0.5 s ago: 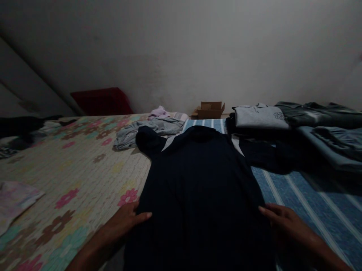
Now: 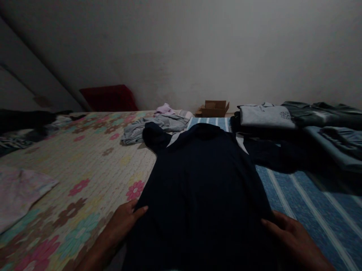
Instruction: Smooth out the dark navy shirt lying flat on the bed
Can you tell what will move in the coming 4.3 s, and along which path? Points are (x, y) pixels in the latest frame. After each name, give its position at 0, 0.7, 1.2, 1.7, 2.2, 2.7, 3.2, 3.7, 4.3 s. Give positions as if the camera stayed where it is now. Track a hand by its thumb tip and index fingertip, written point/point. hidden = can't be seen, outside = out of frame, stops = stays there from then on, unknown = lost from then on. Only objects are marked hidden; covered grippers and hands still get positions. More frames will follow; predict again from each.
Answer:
left hand: (154, 205)/(152, 203) (156, 213)/(155, 205) (157, 213)/(156, 205) (157, 213)/(156, 204) (156, 213)/(155, 205) (154, 214)/(155, 210) (144, 213)/(145, 216) (139, 214)/(140, 220) (185, 197)/(186, 186)
right hand: (259, 218)/(253, 217) (268, 239)/(257, 212) (256, 231)/(258, 236) (251, 226)/(260, 238) (256, 225)/(257, 234) (282, 237)/(290, 253) (273, 238)/(278, 248) (273, 240)/(279, 254) (255, 173)/(256, 184)

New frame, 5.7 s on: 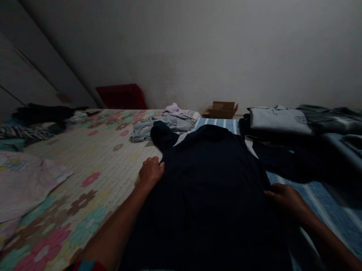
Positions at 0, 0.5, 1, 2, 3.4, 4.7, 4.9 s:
dark navy shirt: (210, 188) (208, 187) (207, 186) (208, 181) (206, 171) (209, 171) (209, 170)
left hand: (163, 163)/(160, 163) (159, 159)/(157, 162) (192, 181)/(195, 178) (208, 169)/(208, 162) (203, 125)/(207, 122) (211, 136)/(208, 135) (209, 136)/(208, 135)
right hand: (266, 190)/(270, 197) (266, 191)/(271, 197) (253, 197)/(252, 198) (234, 220)/(230, 197) (214, 126)/(214, 126) (221, 135)/(220, 134) (223, 136)/(218, 134)

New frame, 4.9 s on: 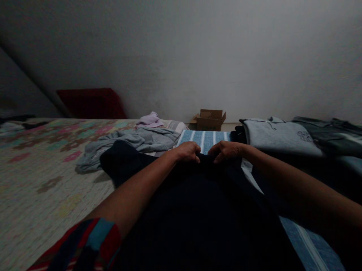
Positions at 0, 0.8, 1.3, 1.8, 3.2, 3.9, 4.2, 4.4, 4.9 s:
left hand: (198, 163)/(197, 161) (208, 163)/(206, 165) (214, 159)/(205, 161) (215, 152)/(207, 158) (204, 157)/(201, 158) (204, 156)/(203, 156) (196, 156)/(189, 156) (194, 157)/(190, 155) (187, 157)/(189, 149)
right hand: (217, 163)/(210, 159) (218, 162)/(217, 159) (220, 158)/(221, 156) (221, 158)/(222, 153) (218, 158)/(215, 154) (214, 154)/(208, 155) (215, 152)/(209, 153) (210, 155)/(206, 152) (198, 153)/(197, 154)

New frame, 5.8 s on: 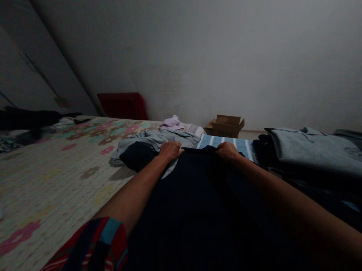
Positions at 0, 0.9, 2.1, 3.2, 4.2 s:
dark navy shirt: (212, 222) (215, 223) (216, 227) (219, 243) (207, 237)
left hand: (182, 150)/(179, 150) (196, 165)/(197, 162) (207, 179)/(203, 170) (169, 198)/(173, 187) (148, 181)/(143, 176)
right hand: (218, 153)/(217, 155) (214, 154)/(213, 154) (215, 182)/(217, 170) (220, 246)/(220, 213) unknown

